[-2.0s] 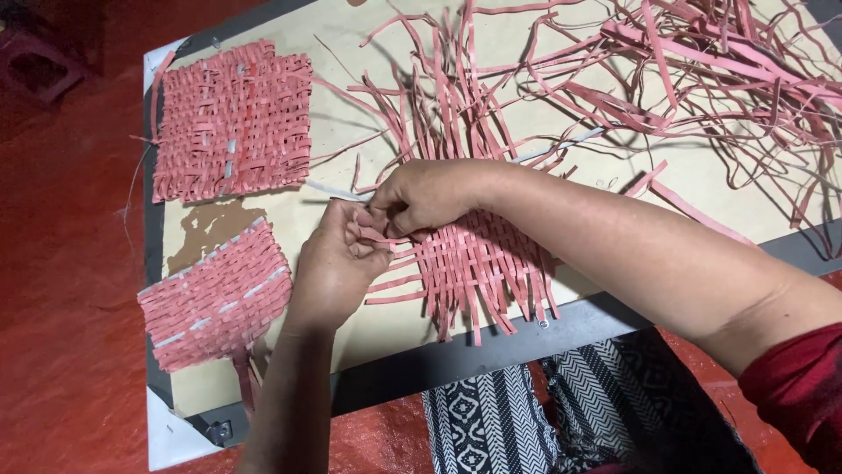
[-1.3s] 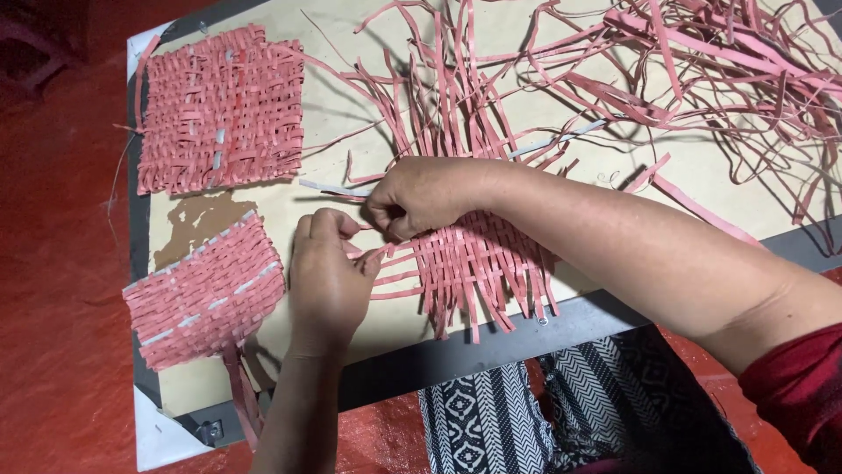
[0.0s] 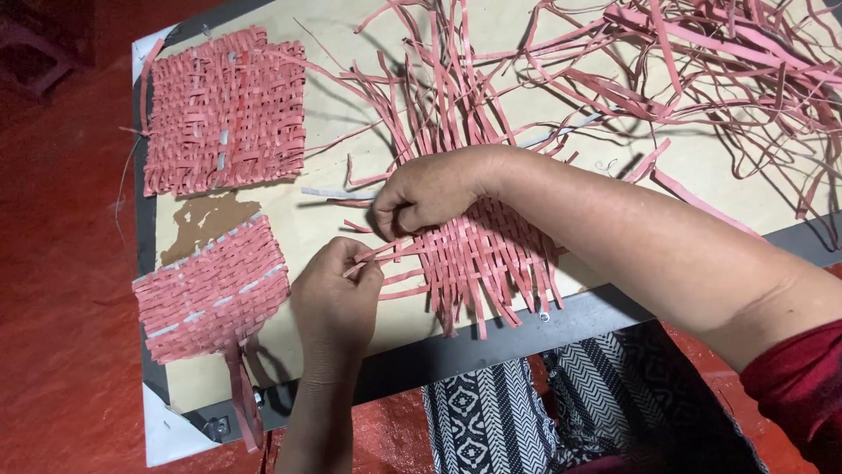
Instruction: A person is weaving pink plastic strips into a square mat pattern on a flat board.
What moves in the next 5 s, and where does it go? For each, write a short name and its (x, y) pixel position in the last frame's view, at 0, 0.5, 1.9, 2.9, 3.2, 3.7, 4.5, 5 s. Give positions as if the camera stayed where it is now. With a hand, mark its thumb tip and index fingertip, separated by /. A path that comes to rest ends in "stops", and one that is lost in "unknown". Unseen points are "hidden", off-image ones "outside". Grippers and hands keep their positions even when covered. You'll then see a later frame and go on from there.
left hand: (370, 262)/(364, 258) (375, 271)/(369, 266) (389, 270)/(383, 268) (380, 275)/(379, 271) (394, 288)/(395, 282) (408, 273)/(397, 270) (403, 279)/(396, 277) (381, 277)/(383, 291)
right hand: (400, 228)/(393, 240) (397, 247)/(393, 244) (400, 218)/(393, 219) (407, 226)/(400, 222) (406, 232)/(400, 224) (405, 233)/(405, 225) (423, 254)/(407, 255) (401, 248)/(382, 244)

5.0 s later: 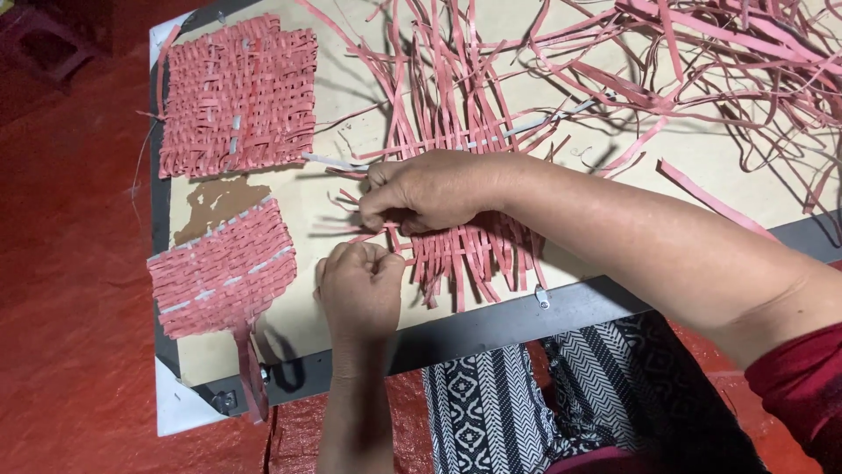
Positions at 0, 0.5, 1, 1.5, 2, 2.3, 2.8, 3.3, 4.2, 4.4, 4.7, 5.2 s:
left hand: (385, 264)/(386, 277) (371, 282)/(367, 265) (372, 278)/(363, 269) (371, 261)/(364, 257) (398, 274)/(370, 250) (397, 277)/(387, 288) (412, 276)/(403, 279) (442, 309)/(441, 311) (417, 264)/(404, 254) (421, 266)/(406, 251) (435, 268)/(414, 246) (436, 270)/(426, 249)
right hand: (405, 236)/(386, 231) (397, 245)/(403, 242) (396, 234)/(400, 237) (402, 241)/(404, 245) (407, 248)/(411, 251) (407, 249)/(410, 249) (406, 249)/(401, 245) (426, 237)/(390, 234) (413, 216)/(400, 229) (412, 215)/(404, 227) (415, 215)/(410, 225) (415, 207)/(416, 223)

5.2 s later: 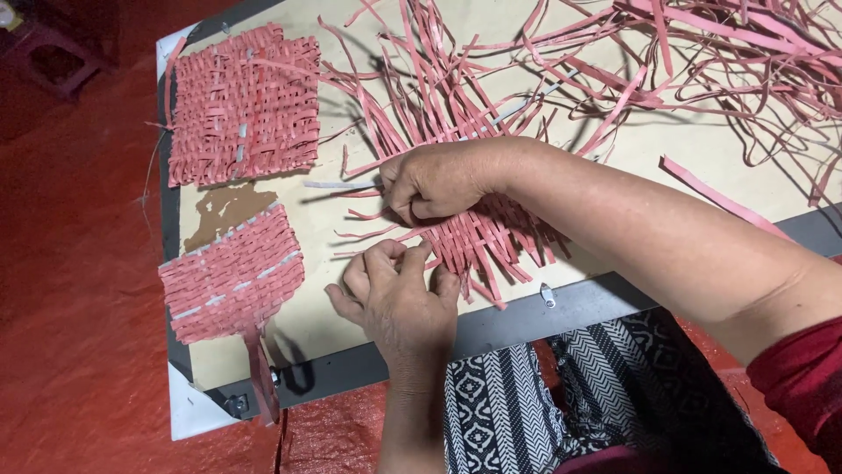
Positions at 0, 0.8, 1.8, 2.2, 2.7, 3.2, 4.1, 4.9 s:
partly woven pink strip mat: (459, 190) (462, 189) (486, 177) stops
left hand: (436, 275)/(425, 254) (421, 287)/(426, 260) (464, 267)/(450, 240) (463, 268)/(451, 239) (457, 269)/(448, 244) (452, 283)/(455, 239) (489, 277)/(463, 278) (504, 269)/(465, 276)
right hand: (414, 212)/(415, 228) (441, 232)/(425, 224) (515, 265)/(527, 258) (504, 299)/(506, 291) (478, 308)/(477, 293) (502, 284)/(486, 250) (442, 243)/(436, 220) (442, 242)/(441, 222)

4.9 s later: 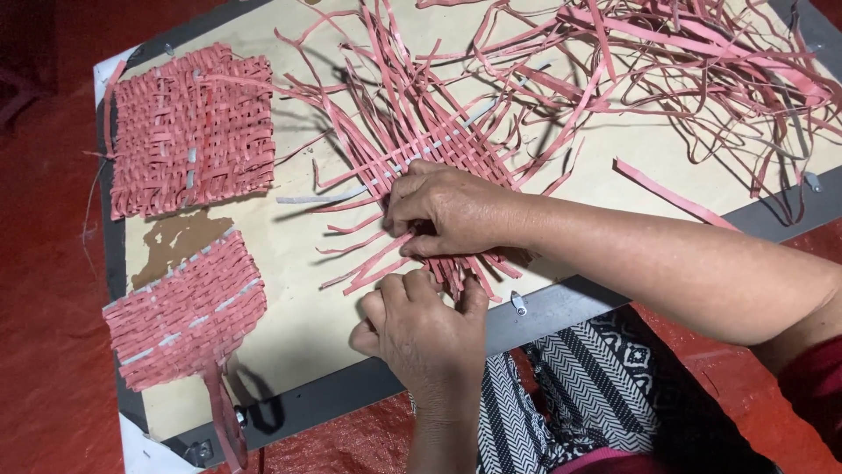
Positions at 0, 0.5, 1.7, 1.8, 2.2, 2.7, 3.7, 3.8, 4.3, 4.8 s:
left hand: (469, 280)/(431, 291) (418, 319)/(421, 291) (487, 312)/(434, 310) (506, 311)/(440, 300) (433, 326)/(435, 335) (487, 321)/(465, 308) (355, 198)/(349, 170) (354, 195)/(352, 178) (346, 194)/(351, 188) (345, 202)/(352, 194)
right hand: (405, 258)/(403, 238) (410, 254)/(402, 235) (410, 255)/(394, 232) (410, 251)/(393, 232) (415, 253)/(395, 232) (417, 250)/(400, 234) (377, 204)/(379, 192) (379, 204)/(379, 193) (384, 201)/(366, 161) (385, 204)/(373, 181)

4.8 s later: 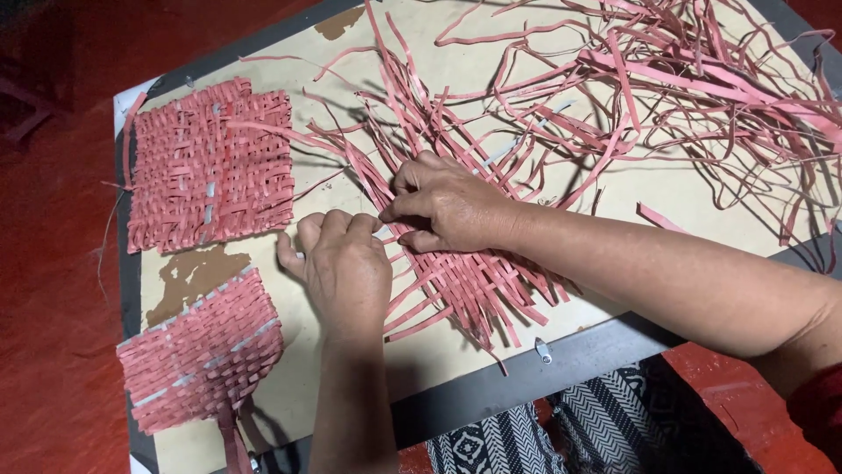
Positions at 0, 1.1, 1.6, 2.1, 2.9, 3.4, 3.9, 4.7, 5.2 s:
partly woven pink strip mat: (458, 234) (456, 230) (478, 226) (477, 236) (468, 237) stops
left hand: (365, 240)/(373, 231) (421, 292)/(407, 256) (424, 290)/(418, 251) (445, 292)/(416, 247) (445, 296)/(418, 249) (447, 299)/(438, 232) (436, 308)/(458, 252) (448, 302)/(458, 262) (450, 302)/(458, 264)
right hand: (404, 241)/(393, 218) (408, 230)/(384, 216) (496, 338)/(459, 292) (516, 381)/(502, 364) (488, 382)/(484, 371) (504, 363)/(491, 353) (495, 380)/(509, 381) (479, 354)/(485, 353) (476, 343)/(474, 341)

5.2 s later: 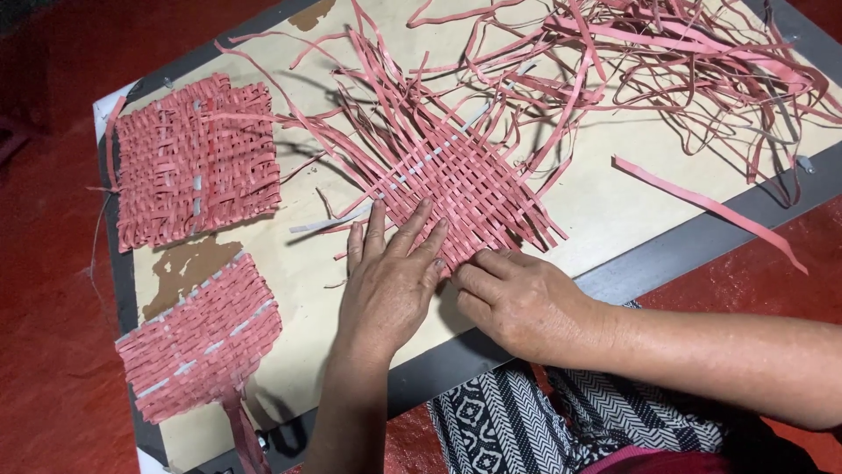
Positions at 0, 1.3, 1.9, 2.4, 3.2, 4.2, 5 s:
left hand: (440, 265)/(444, 229) (451, 269)/(443, 223) (451, 271)/(445, 225) (455, 269)/(447, 227) (454, 268)/(450, 218) (463, 276)/(467, 228) (453, 281)/(444, 232)
right hand: (467, 298)/(465, 298) (477, 302)/(479, 286) (474, 275)/(479, 267) (486, 280)/(490, 285) (496, 330)/(470, 295) (509, 241)/(485, 203) (513, 278)/(470, 237)

